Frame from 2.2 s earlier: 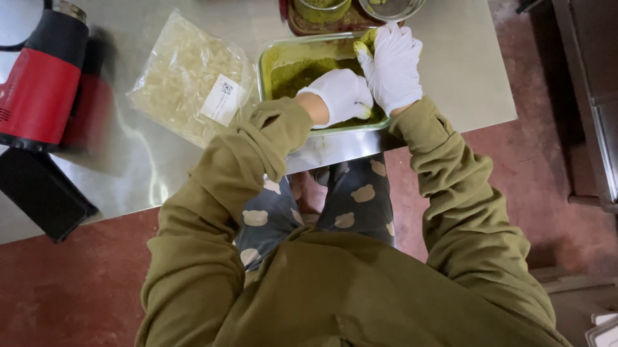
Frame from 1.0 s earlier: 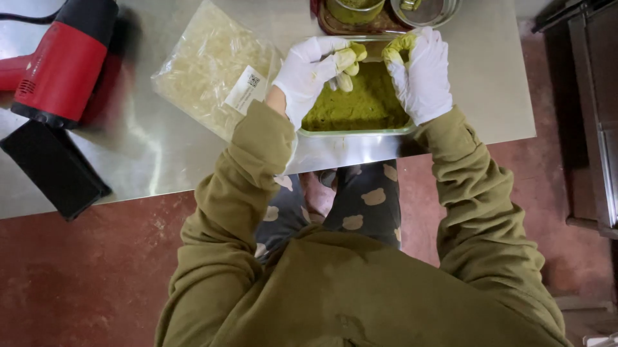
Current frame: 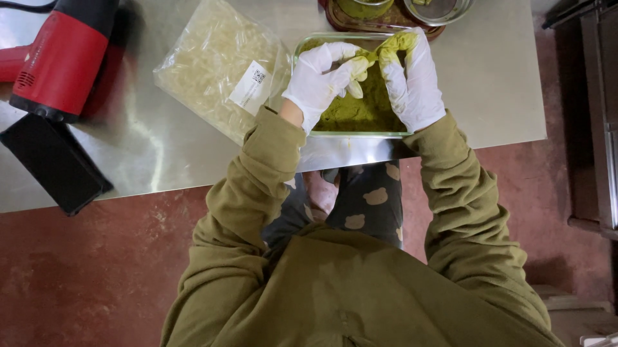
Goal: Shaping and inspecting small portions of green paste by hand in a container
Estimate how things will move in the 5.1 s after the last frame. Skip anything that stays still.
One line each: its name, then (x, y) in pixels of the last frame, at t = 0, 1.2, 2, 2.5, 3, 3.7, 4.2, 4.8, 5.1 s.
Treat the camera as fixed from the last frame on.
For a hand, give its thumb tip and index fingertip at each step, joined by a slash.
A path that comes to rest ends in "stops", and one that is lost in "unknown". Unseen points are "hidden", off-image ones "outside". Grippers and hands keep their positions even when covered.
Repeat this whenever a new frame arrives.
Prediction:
small capsule of green powder: (373, 57) hidden hidden hidden hidden hidden (356, 36) (381, 42) (382, 43)
left hand: (364, 65)/(362, 55) (340, 77)/(353, 75) (343, 59)/(363, 60) (366, 90)/(365, 83) (359, 96)/(362, 94) (350, 97)/(349, 94) (356, 36)/(362, 30) (360, 48)/(363, 31) (370, 44)/(367, 34)
right hand: (388, 54)/(386, 53) (419, 35)/(416, 36) (423, 35)/(417, 37) (420, 35)/(412, 37) (418, 36)/(412, 39) (417, 35)/(411, 35) (407, 37)/(402, 45) (392, 48)/(375, 36) (390, 48)/(371, 30)

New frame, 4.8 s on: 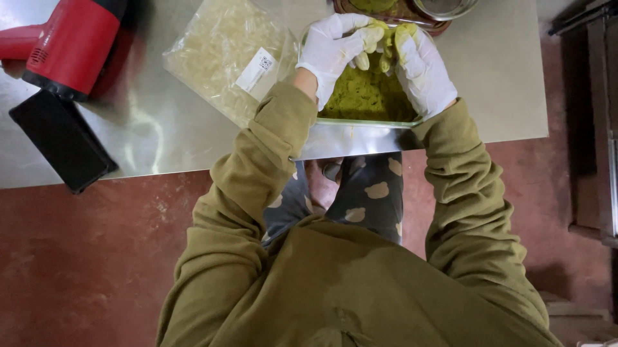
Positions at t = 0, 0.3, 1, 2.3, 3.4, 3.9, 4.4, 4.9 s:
small capsule of green powder: (388, 33) (390, 33) (388, 34) (379, 43) stops
left hand: (368, 39)/(371, 23) (378, 35)/(375, 25) (371, 41)/(375, 26) (372, 49)/(374, 42) (370, 47)/(370, 39) (367, 47)/(365, 40) (366, 47)/(365, 43) (369, 45)/(370, 38)
right hand: (399, 37)/(383, 25) (398, 36)/(380, 18) (398, 32)/(387, 15) (390, 43)/(381, 21) (391, 45)/(384, 42) (390, 47)/(378, 31) (387, 48)/(379, 45) (390, 42)/(382, 49)

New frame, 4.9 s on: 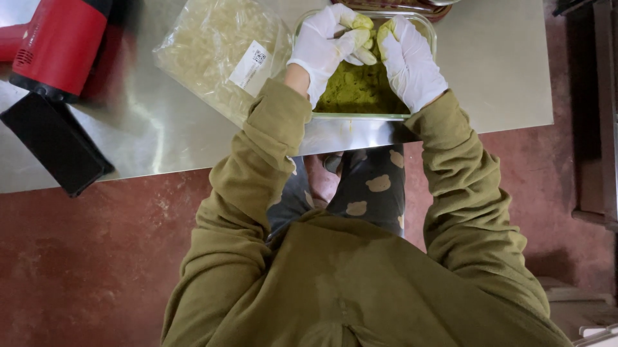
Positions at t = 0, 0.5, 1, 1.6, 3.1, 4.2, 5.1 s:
small capsule of green powder: (374, 33) hidden hidden hidden (371, 38) (383, 51) (380, 50)
left hand: (365, 35)/(366, 27) (362, 50)/(368, 45) (317, 60)/(314, 60) (333, 67)/(325, 70) (363, 44)/(362, 28) (376, 55)/(375, 44) (374, 55)/(375, 43)
right hand: (387, 32)/(378, 39) (387, 33)/(393, 44) (380, 47)/(394, 51) (377, 50)/(390, 47) (403, 47)/(393, 55) (395, 50)/(394, 65) (391, 54)/(390, 64)

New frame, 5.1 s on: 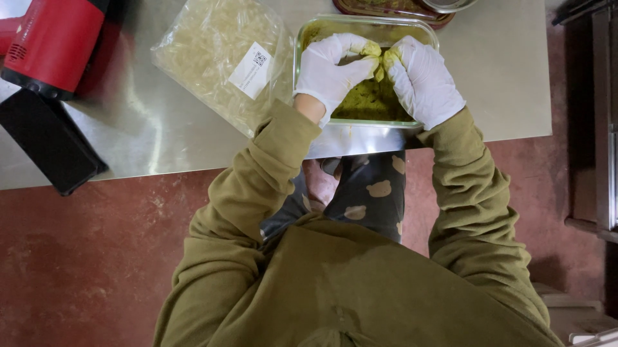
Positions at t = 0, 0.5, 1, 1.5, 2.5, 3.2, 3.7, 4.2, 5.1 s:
right hand: (392, 62)/(392, 72) (393, 57)/(396, 72) (396, 56)/(395, 70) (393, 61)/(390, 74) (385, 60)/(387, 68) (394, 57)/(391, 74) (399, 64)/(389, 52) (403, 68)/(394, 46) (399, 61)/(387, 66)

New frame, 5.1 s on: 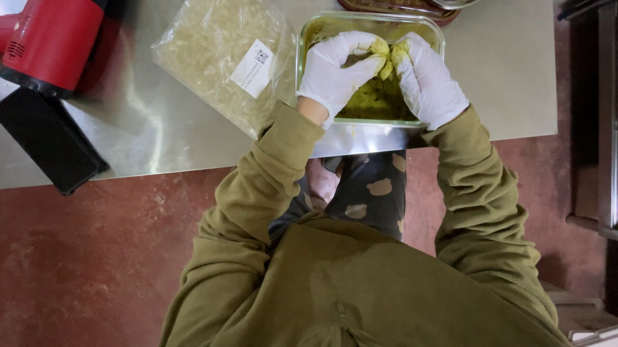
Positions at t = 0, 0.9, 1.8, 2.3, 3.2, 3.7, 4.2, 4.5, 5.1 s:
left hand: (380, 60)/(384, 45) (378, 62)/(382, 48) (372, 64)/(370, 52) (378, 65)/(376, 49) (377, 61)/(375, 46) (377, 59)/(376, 41) (383, 62)/(386, 49) (380, 62)/(386, 55) (384, 62)/(387, 47)
right hand: (403, 58)/(391, 63) (408, 55)/(397, 37) (397, 65)/(390, 70) (401, 59)/(390, 58) (397, 60)/(394, 74) (394, 61)/(392, 72) (397, 56)/(391, 69) (397, 57)/(387, 66) (396, 58)/(380, 57)

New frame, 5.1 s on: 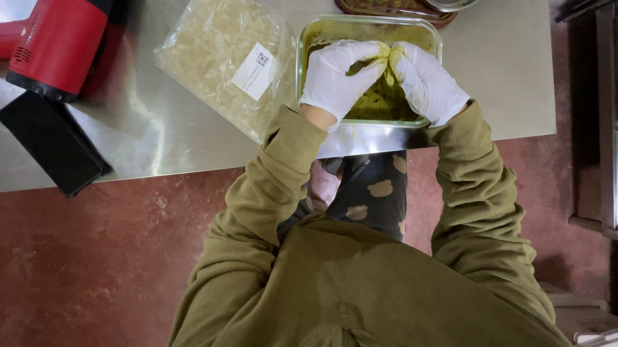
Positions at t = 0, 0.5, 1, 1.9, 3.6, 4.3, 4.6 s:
left hand: (383, 63)/(386, 49) (384, 62)/(386, 51) (374, 63)/(380, 45) (378, 60)/(383, 42) (315, 70)/(325, 71) (312, 71)/(329, 86) (323, 74)/(330, 88)
right hand: (394, 59)/(379, 58) (398, 56)/(394, 68) (394, 58)/(390, 69) (400, 55)/(392, 62) (371, 75)/(385, 80) (381, 80)/(403, 69) (387, 82)/(407, 65)

